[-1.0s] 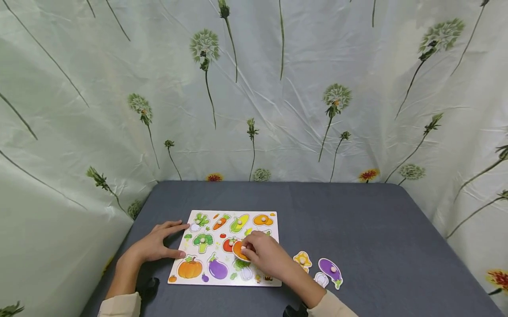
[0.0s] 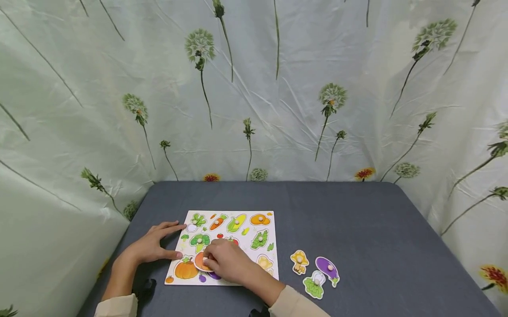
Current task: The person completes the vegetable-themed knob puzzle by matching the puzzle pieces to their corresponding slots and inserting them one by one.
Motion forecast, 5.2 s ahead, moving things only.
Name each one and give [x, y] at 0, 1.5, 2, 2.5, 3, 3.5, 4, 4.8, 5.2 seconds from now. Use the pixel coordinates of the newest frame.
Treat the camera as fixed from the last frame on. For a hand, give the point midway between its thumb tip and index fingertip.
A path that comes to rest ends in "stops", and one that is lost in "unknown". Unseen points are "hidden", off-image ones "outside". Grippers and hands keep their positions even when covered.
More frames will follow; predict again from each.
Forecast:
orange pumpkin puzzle piece: [204, 260] [185, 268] stops
right hand: [200, 263] [179, 272] [180, 271] [195, 261] [216, 256] [240, 252] [268, 248] [307, 255] [314, 264]

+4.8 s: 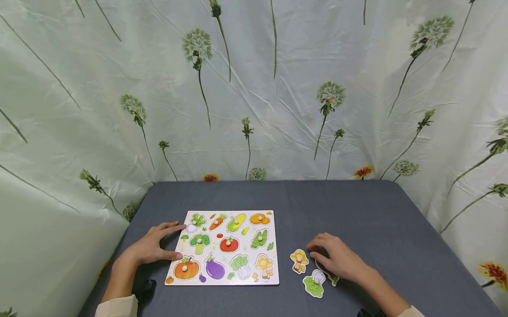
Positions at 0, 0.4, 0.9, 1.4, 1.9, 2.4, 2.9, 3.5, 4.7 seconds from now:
purple eggplant puzzle piece: [326, 269] [326, 269] [328, 269] [328, 268] [328, 257] [320, 249] [303, 248] [281, 254] [250, 258]
right hand: [307, 254] [314, 263] [324, 270] [328, 271] [329, 262] [320, 253] [303, 253] [280, 258] [247, 265]

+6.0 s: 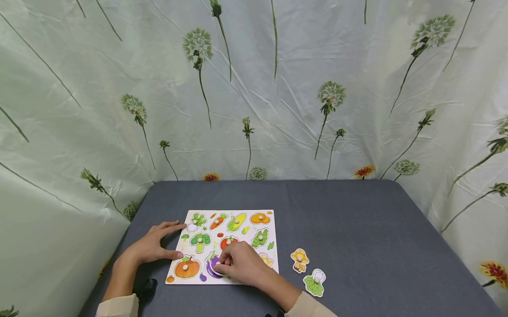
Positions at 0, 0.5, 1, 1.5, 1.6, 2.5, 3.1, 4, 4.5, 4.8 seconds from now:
right hand: [214, 272] [210, 275] [209, 272] [209, 273] [210, 274] [240, 259] [271, 257] [307, 272] [311, 284] [312, 285]

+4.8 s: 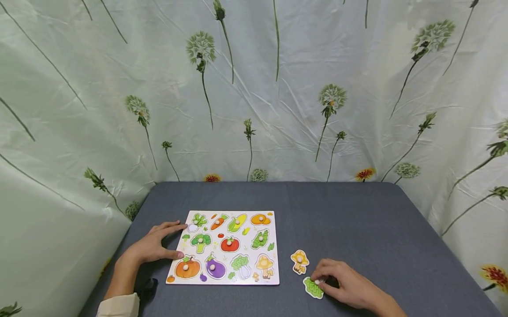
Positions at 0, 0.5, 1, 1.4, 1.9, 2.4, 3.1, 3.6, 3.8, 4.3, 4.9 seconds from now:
green and white cabbage puzzle piece: [315, 284] [314, 282] [303, 269] [295, 262] [281, 257] [265, 259] [251, 264] [242, 265] stops
right hand: [312, 286] [311, 283] [301, 273] [293, 266] [279, 262] [263, 265] [248, 267] [240, 270] stops

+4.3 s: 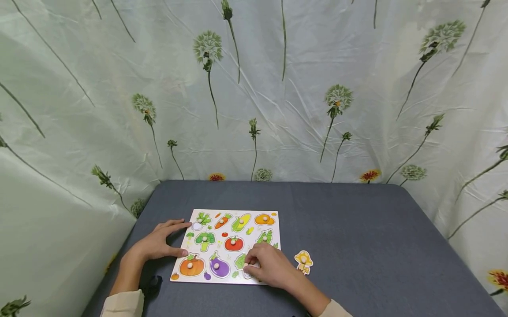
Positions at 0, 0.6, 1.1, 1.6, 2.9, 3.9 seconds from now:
right hand: [243, 271] [244, 271] [258, 263] [272, 257] [302, 266] [300, 259]

